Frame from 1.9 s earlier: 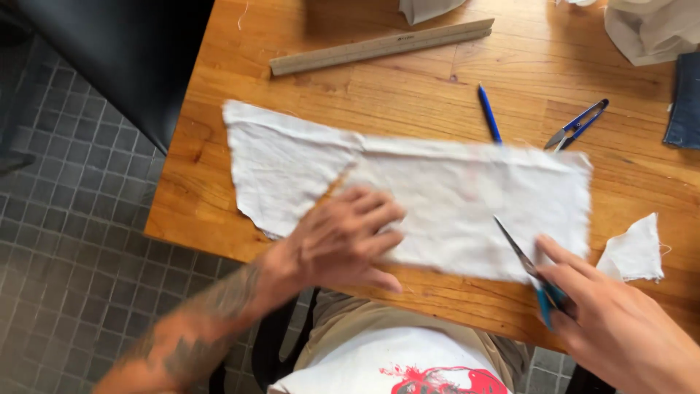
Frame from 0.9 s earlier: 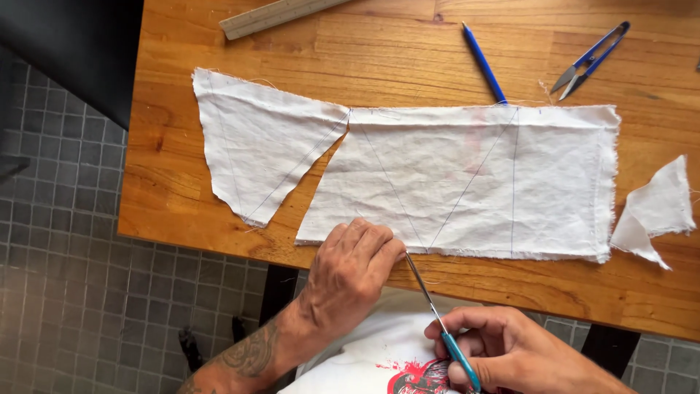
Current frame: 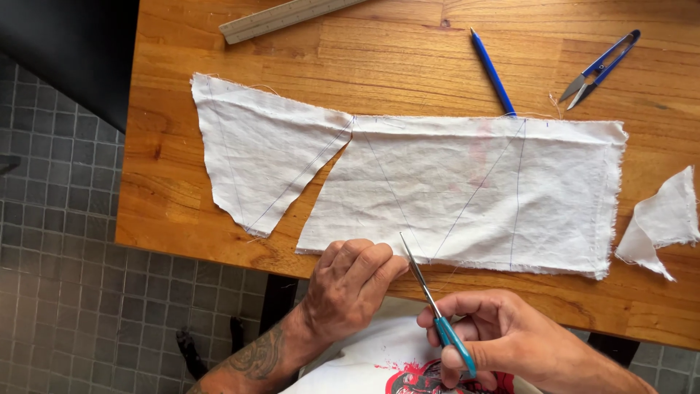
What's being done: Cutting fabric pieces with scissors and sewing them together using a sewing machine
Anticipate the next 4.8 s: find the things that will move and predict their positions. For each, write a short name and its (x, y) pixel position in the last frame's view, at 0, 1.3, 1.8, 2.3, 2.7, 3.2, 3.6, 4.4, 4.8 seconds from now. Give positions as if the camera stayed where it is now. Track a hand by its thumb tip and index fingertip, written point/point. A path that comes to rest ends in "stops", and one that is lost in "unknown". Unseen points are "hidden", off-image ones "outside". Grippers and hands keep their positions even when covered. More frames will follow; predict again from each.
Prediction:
teal-handled scissors: (437, 315) (435, 305) (429, 300) (421, 287) (417, 280) (414, 270) (415, 260) (405, 235) (401, 220)
white fabric with marked triangles: (405, 184) (401, 179) (394, 179) (386, 175) (379, 173) (375, 171) (375, 171) (377, 161) (380, 158)
left hand: (401, 269)/(402, 259) (397, 264)/(405, 256) (394, 266)/(404, 256) (386, 270)/(399, 260) (380, 268)/(397, 263) stops
right hand: (443, 357)/(420, 326) (443, 346)/(421, 326) (434, 340)/(413, 319) (426, 322)/(408, 309) (418, 321)/(403, 304) (416, 307)/(406, 299) (419, 305)/(411, 288) (406, 272)/(405, 272) (403, 257)/(397, 257)

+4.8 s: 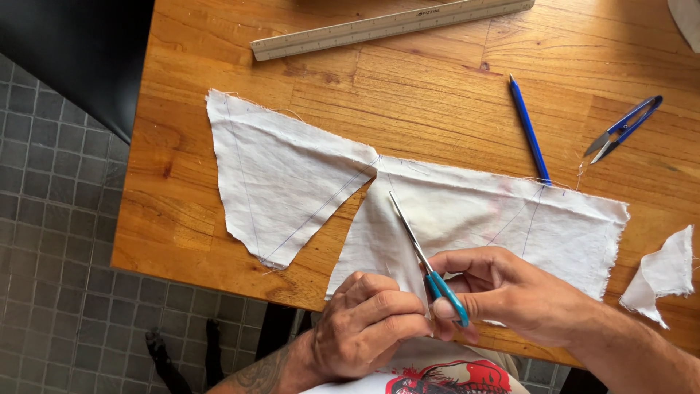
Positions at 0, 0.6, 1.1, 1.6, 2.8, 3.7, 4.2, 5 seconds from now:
teal-handled scissors: (430, 270) (422, 253) (422, 242) (419, 229) (406, 211) (572, 194) (556, 239) (520, 366)
white fabric with marked triangles: (418, 210) (412, 207) (405, 203) (397, 193) (381, 183) (403, 238) (422, 216) (433, 211)
small folded white fabric offcut: hidden hidden hidden hidden hidden (293, 108) (359, 47) (359, 47)
left hand: (411, 324)/(430, 323) (409, 330)/(427, 328) (402, 327)/(422, 328) (403, 335)/(416, 331) (383, 337)/(408, 331) (232, 69)/(256, 70) (450, 195)/(435, 152) (429, 289)/(434, 277)
right hand: (435, 312)/(422, 306) (432, 291)/(421, 289) (436, 282)/(415, 268) (439, 265)/(414, 251) (421, 246)/(398, 231) (553, 234)/(577, 181) (564, 285)/(582, 232) outside/(491, 368)

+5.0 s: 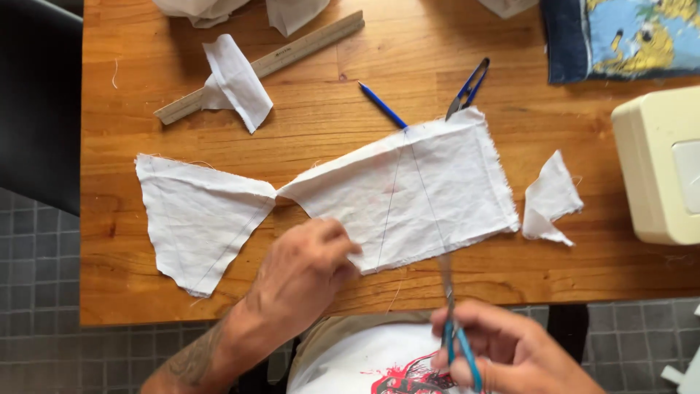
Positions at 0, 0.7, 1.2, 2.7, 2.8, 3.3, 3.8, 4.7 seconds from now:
teal-handled scissors: (451, 312) (400, 335) (397, 340) (398, 326) (402, 325) (404, 325) (413, 304) (426, 267)
white fabric with marked triangles: (350, 202) (347, 207) (347, 208) (353, 213) (353, 215) (354, 217) stops
left hand: (354, 268)/(354, 256) (380, 285)/(379, 284) (382, 282)/(385, 274) (393, 276)/(401, 266) (394, 280)/(405, 263) (395, 284)/(417, 267) (397, 291)/(428, 287) (395, 295)/(421, 275)
right hand: (454, 370)/(432, 324) (399, 385)/(379, 348) (389, 381)/(376, 353) (387, 368)/(376, 333) (388, 365)/(377, 331) (395, 365)/(381, 335) (403, 338)/(388, 320) (416, 297)/(402, 277)

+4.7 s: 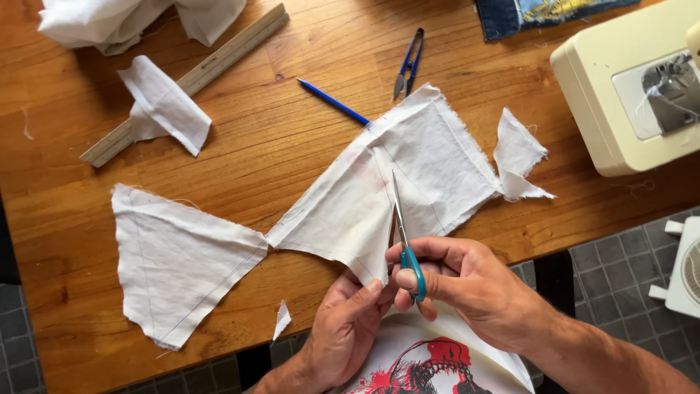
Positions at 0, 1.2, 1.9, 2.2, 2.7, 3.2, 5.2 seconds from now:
teal-handled scissors: (406, 246) (397, 180) (394, 138) (391, 123) (473, 88) (491, 91) (512, 92)
white fabric with marked triangles: (328, 213) (332, 211) (332, 205) (332, 205) (333, 235) (342, 244) (342, 244)
large frayed white fabric offcut: hidden hidden hidden hidden (457, 211) (502, 257) (243, 104)
left hand: (380, 282)/(404, 255) (382, 284)/(399, 233) (384, 290)/(397, 243) (381, 289)/(392, 244) (452, 343)/(438, 294) (482, 284)/(487, 280) (169, 206)/(187, 229)
right hand: (401, 278)/(385, 261) (398, 213)/(382, 202) (395, 169)/(383, 165) (391, 146)/(381, 149) (481, 120)/(487, 103) (510, 112)/(504, 118) unknown

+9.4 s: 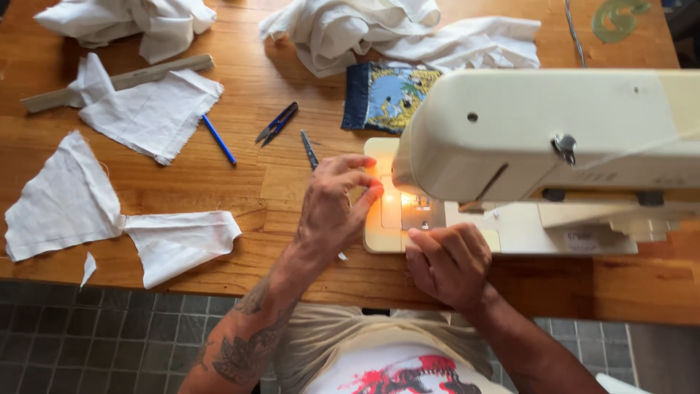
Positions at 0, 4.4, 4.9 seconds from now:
left hand: (380, 190)/(377, 189) (97, 209)/(94, 204) (114, 204)/(113, 202)

